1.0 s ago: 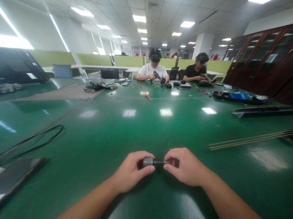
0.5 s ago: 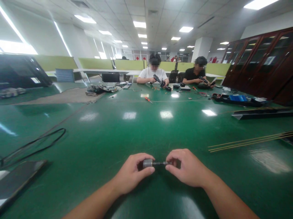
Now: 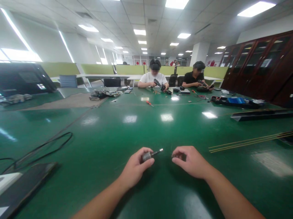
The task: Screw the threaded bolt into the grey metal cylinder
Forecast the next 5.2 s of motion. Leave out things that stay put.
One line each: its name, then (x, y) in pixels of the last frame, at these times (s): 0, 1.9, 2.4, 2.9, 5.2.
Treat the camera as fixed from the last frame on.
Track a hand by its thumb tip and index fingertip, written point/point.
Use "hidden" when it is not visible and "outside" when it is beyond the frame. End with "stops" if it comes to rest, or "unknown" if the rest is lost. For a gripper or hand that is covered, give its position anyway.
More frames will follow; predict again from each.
dark threaded bolt: (177, 157) (171, 165) (170, 166) hidden hidden
right hand: (174, 159)/(173, 160) (168, 170)/(167, 168) (167, 172)/(165, 170) outside/(172, 206) (165, 191)/(157, 172)

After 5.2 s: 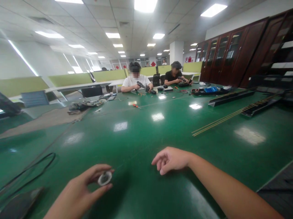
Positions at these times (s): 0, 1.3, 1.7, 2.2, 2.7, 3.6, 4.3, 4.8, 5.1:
grey metal cylinder with shaft: (105, 178) (152, 152) (152, 151) (152, 152) (153, 152) (152, 151) stops
left hand: (116, 183)/(113, 172) (154, 155)/(155, 144) (154, 155)/(156, 146) (155, 155)/(157, 148) (155, 156)/(157, 149) (155, 153)/(156, 148) (154, 152)/(156, 148) stops
right hand: (160, 179)/(152, 166) (159, 155)/(156, 151) (158, 152)/(156, 152) (159, 152)/(157, 153) (158, 153)/(157, 153) (159, 151)/(158, 152) (158, 151)/(157, 152) (159, 150)/(158, 150) (159, 149)/(158, 150)

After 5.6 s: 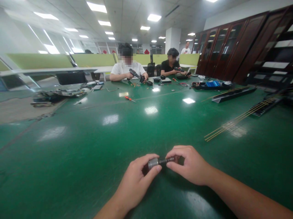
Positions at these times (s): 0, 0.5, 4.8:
right hand: (168, 164)/(166, 164) (169, 163)/(166, 163) (169, 206)/(158, 190)

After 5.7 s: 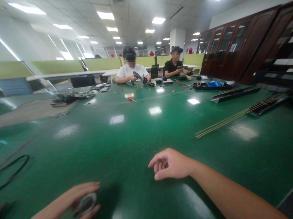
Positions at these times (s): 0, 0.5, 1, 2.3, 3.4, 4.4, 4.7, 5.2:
right hand: (155, 183)/(149, 170) (163, 163)/(155, 148) (158, 165)/(154, 160) (156, 163)/(153, 163) (156, 163)/(155, 163) stops

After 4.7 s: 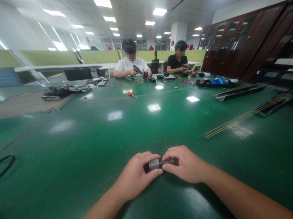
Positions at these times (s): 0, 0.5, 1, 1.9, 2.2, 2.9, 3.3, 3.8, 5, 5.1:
grey metal cylinder with shaft: (154, 164) (154, 164) (154, 164) (153, 163) (153, 163) (152, 161) (151, 162) (151, 161) (148, 159) (147, 158)
left hand: (162, 170)/(164, 161) (162, 171)/(164, 162) (162, 169)/(164, 162) (162, 169)/(162, 163) (161, 168)/(162, 162) (161, 167)/(161, 161) (160, 167)/(160, 160) (159, 166)/(160, 159) (156, 162)/(157, 157) (156, 161)/(157, 156)
right hand: (164, 167)/(163, 168) (164, 166)/(164, 167) (165, 166)/(164, 167) (165, 166)/(164, 166) (165, 165)/(165, 165) (166, 165)/(165, 164) (166, 164)/(165, 164) (166, 163)/(165, 164) (166, 161)/(165, 161) (167, 161)/(166, 161)

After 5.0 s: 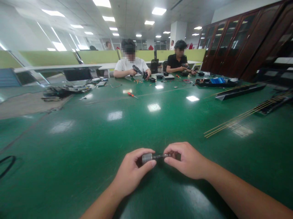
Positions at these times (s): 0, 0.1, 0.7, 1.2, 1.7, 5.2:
grey metal cylinder with shaft: (147, 158) (147, 158) (146, 157) (145, 156) (142, 151) hidden
left hand: (155, 161)/(156, 156) (155, 160)/(156, 156) (154, 159)/(153, 154) (154, 158)/(154, 153) (150, 151)/(145, 148) unknown
right hand: (166, 160)/(165, 161) (166, 160)/(165, 160) (167, 158)/(165, 157) (168, 157)/(166, 157) (171, 145)/(174, 156) (172, 211)/(158, 184)

